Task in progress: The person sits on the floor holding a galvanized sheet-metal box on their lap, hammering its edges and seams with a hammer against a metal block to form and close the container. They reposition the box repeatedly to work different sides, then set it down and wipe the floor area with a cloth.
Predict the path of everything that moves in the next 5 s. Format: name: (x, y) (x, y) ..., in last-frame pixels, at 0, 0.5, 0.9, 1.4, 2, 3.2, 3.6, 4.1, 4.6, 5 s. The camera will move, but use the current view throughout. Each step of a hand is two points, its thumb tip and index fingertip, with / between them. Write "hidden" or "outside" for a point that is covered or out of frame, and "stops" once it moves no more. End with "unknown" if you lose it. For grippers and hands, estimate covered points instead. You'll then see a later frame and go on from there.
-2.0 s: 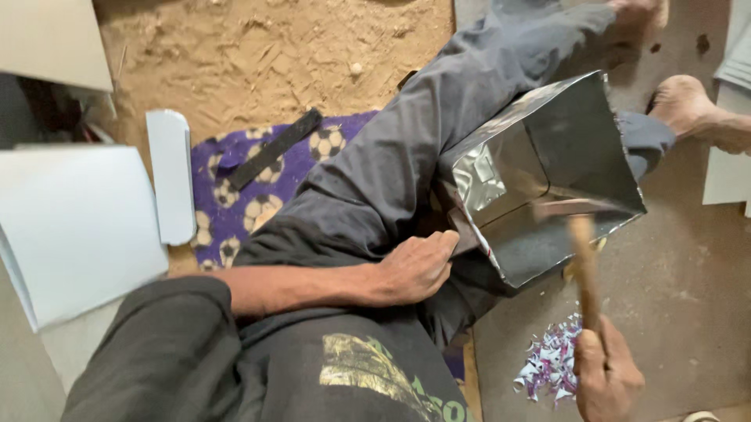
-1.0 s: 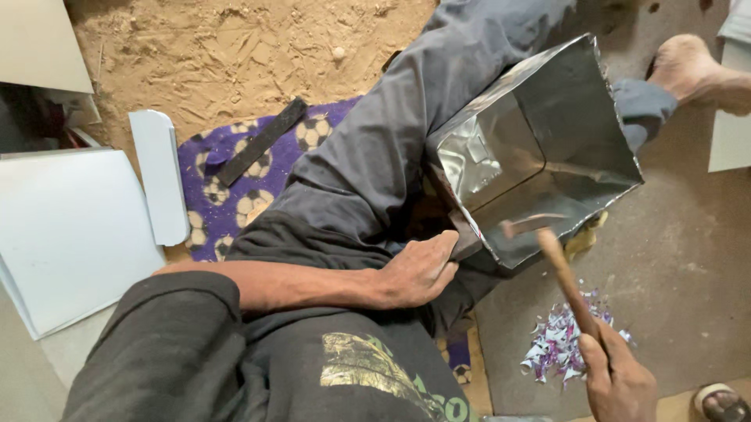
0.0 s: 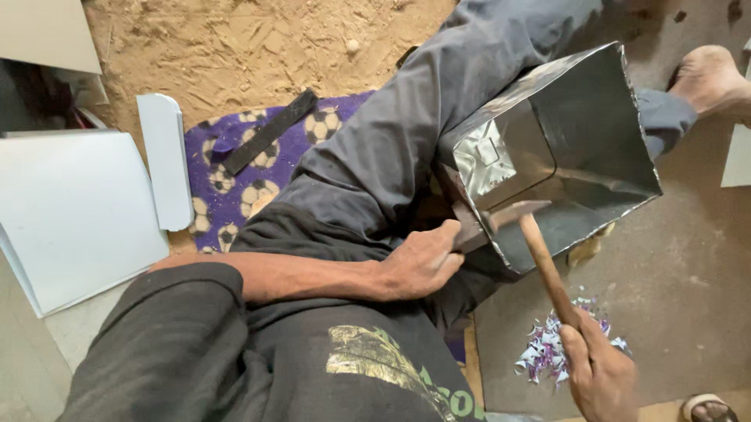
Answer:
wooden-handled hammer: (547, 267) (638, 242) (652, 226) (553, 218) (748, 156) (747, 162) (738, 196) (506, 241) (501, 240) (538, 258)
dark metal anvil block: (467, 232) (461, 212) (456, 202) (447, 182) (432, 194) (443, 103) (425, 142) (494, 115) (504, 123) (510, 126)
left hand: (458, 257)/(449, 238) (456, 238)/(445, 221) (453, 228)/(441, 210) (447, 209)/(432, 193) (429, 218)/(418, 202) (436, 135)/(425, 124) (425, 172)/(405, 149) (470, 140)/(468, 109) (474, 140)/(479, 116) (478, 146)/(485, 118)
right hand: (582, 329)/(587, 311) (614, 307)/(603, 316) (621, 290)/(609, 292) (566, 287)/(570, 269) (639, 206)/(658, 223) (664, 204)/(677, 222) (631, 246)/(643, 258) (468, 296)/(506, 285) (451, 285)/(489, 268) (465, 290)/(512, 280)

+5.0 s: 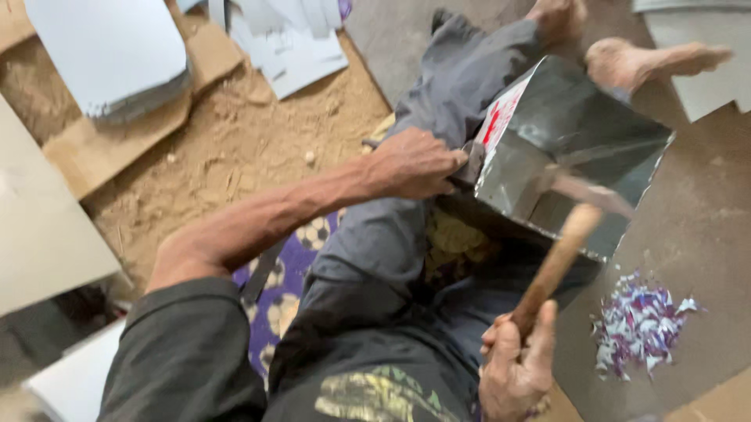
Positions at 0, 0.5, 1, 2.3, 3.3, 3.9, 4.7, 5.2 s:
wooden-handled hammer: (554, 267) (586, 285) (522, 257) (500, 266) (504, 247) (557, 249) (680, 231) (611, 41)
dark metal anvil block: (468, 164) (465, 169) (465, 161) (474, 170) (482, 154) (491, 132) (456, 107) (437, 290)
left hand: (450, 191)/(444, 166) (445, 192)/(439, 169) (445, 188)/(440, 164) (453, 193)/(449, 165) (460, 179)/(458, 148) (483, 163)/(467, 129) (470, 130)/(448, 123) (443, 317)/(432, 307)
right hand: (502, 325)/(541, 298) (511, 327)/(557, 307) (497, 315)/(531, 285) (487, 327)/(527, 297) (487, 300)/(524, 271) (512, 275)/(546, 249) (592, 274)/(615, 258) (612, 103)/(645, 84)

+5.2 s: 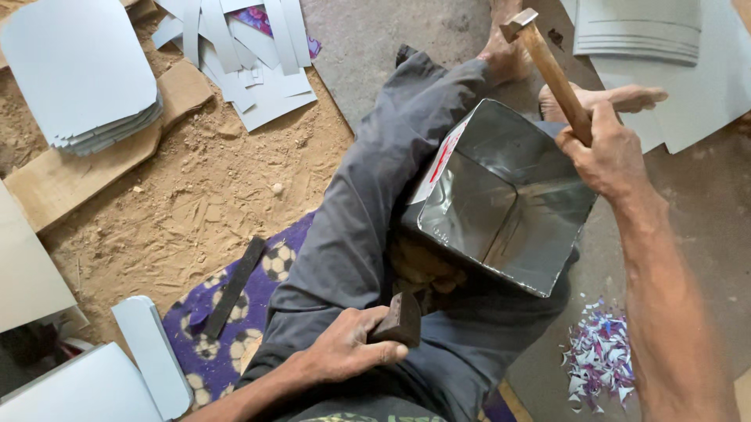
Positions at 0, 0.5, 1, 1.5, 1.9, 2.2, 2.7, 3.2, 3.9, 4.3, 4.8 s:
open square sheet-metal box: (507, 197) (499, 210) (507, 213) stops
wooden-handled hammer: (556, 84) (552, 107) (676, 198) (500, 297) (544, 333) (520, 343) (462, 336) (524, 358) (540, 356) (512, 335) (479, 309)
dark metal anvil block: (399, 321) (394, 297) (381, 274) (400, 210) (423, 227) (420, 242) (422, 252) (417, 251) (424, 243) (427, 231) (427, 215)
left hand: (403, 349)/(394, 338) (397, 326)/(388, 318) (383, 307)/(370, 292) (398, 239)/(379, 217) (414, 255)/(401, 236) (410, 265)/(398, 246) (405, 269)/(397, 256) (408, 273)/(396, 255) (413, 269)/(400, 247) (415, 256)/(405, 235) (417, 245)/(408, 222)
right hand: (561, 139)/(589, 123) (565, 170)/(591, 153) (608, 258)/(628, 260) (479, 368)/(515, 333) (487, 400)/(527, 371) (478, 403)/(507, 373) (461, 410)/(483, 374) (481, 416)/(505, 384) (497, 393)/(494, 375) (471, 380)/(504, 348) (462, 363)/(496, 331)

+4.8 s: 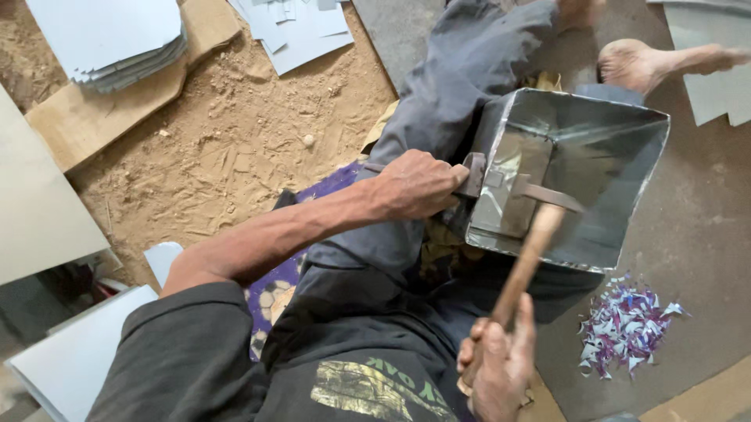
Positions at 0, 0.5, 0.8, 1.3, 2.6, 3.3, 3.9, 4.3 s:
wooden-handled hammer: (519, 275) (602, 290) (622, 282) (517, 237) (558, 208) (650, 186) (651, 182) (672, 228)
dark metal anvil block: (471, 176) (481, 165) (483, 162) (486, 151) (508, 113) (509, 105) stops
left hand: (457, 207)/(448, 182) (462, 191)/(457, 167) (467, 192)/(459, 166) (465, 173)/(461, 152) (487, 137)/(482, 112) (490, 133)/(485, 105) stops
right hand: (499, 328)/(534, 298) (526, 328)/(581, 306) (533, 324)/(588, 303) (502, 303)/(536, 271) (515, 268)/(554, 241) (560, 261)/(621, 228) (579, 264)/(633, 231) (590, 274)/(663, 255)

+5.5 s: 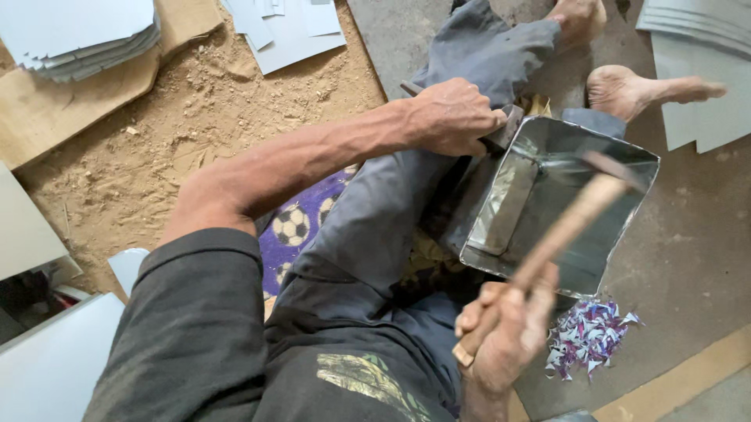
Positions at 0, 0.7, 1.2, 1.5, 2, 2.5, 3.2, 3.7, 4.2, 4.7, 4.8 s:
wooden-handled hammer: (552, 244) (515, 233) (566, 271) (550, 279) (478, 281) (531, 328) (536, 343) (518, 326) (583, 328) (497, 326) (564, 325)
dark metal anvil block: (505, 129) (505, 125) (496, 145) (486, 158) (469, 177) (454, 215) (441, 232) (443, 235) (445, 236) (437, 233) (444, 236)
left hand: (481, 154)/(483, 120) (480, 147)/(479, 118) (476, 169)/(472, 137) (469, 180)/(464, 148) (449, 204)/(442, 177) (439, 239)/(431, 211) (431, 260)/(416, 231) (439, 262)/(419, 240) (443, 265)/(421, 243) (436, 259)/(417, 241) (436, 257)/(418, 240)
right hand: (517, 292)/(543, 257) (512, 284)/(531, 246) (529, 302)/(552, 264) (521, 315)/(544, 279) (482, 336)/(496, 297) (492, 370)/(516, 332) (492, 379)/(538, 365) (515, 378)/(531, 336) (547, 368)/(569, 331) (508, 371)/(517, 327) (535, 371)/(552, 329)

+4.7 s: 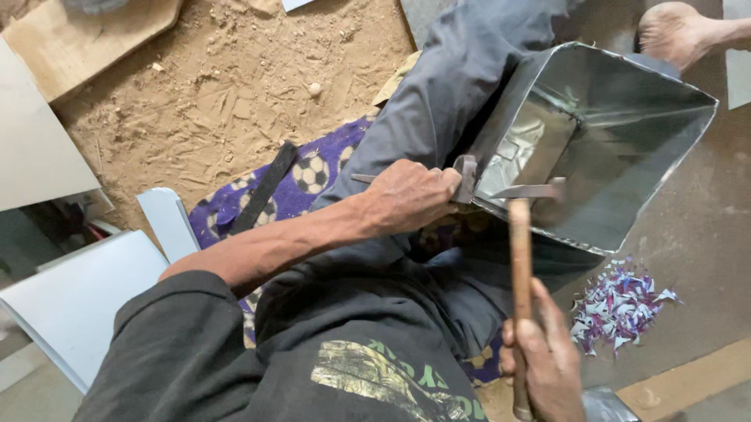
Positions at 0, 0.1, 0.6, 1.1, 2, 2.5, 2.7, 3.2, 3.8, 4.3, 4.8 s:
open square sheet-metal box: (587, 147) (587, 147) (587, 147) (587, 147) (589, 166) stops
wooden-handled hammer: (521, 279) (596, 276) (499, 278) (624, 287) (711, 203) (511, 249) (492, 254) (502, 256) (569, 287) (536, 269) (585, 248)
dark metal anvil block: (462, 179) (469, 183) (464, 176) (460, 81) (476, 101) (414, 126) (433, 129) (464, 161) (465, 163) (463, 160) (469, 159)
left hand: (459, 206)/(441, 188) (460, 204)/(442, 187) (460, 208)/(440, 185) (468, 117)/(463, 99) (485, 124)/(481, 112) (417, 159)/(396, 134) (427, 161)/(408, 134) (448, 185)/(434, 164) (448, 191)/(436, 167) (448, 185)/(437, 164) (450, 180)/(441, 165)
right hand: (530, 323)/(542, 282) (560, 320)/(582, 282) (511, 320)/(521, 282) (557, 280)/(580, 282) (645, 213)/(657, 210) (498, 297)/(526, 267) (471, 305)/(500, 274) (483, 308)/(512, 279) (506, 316)/(541, 291) (511, 320)/(546, 287) (568, 309)/(577, 275)

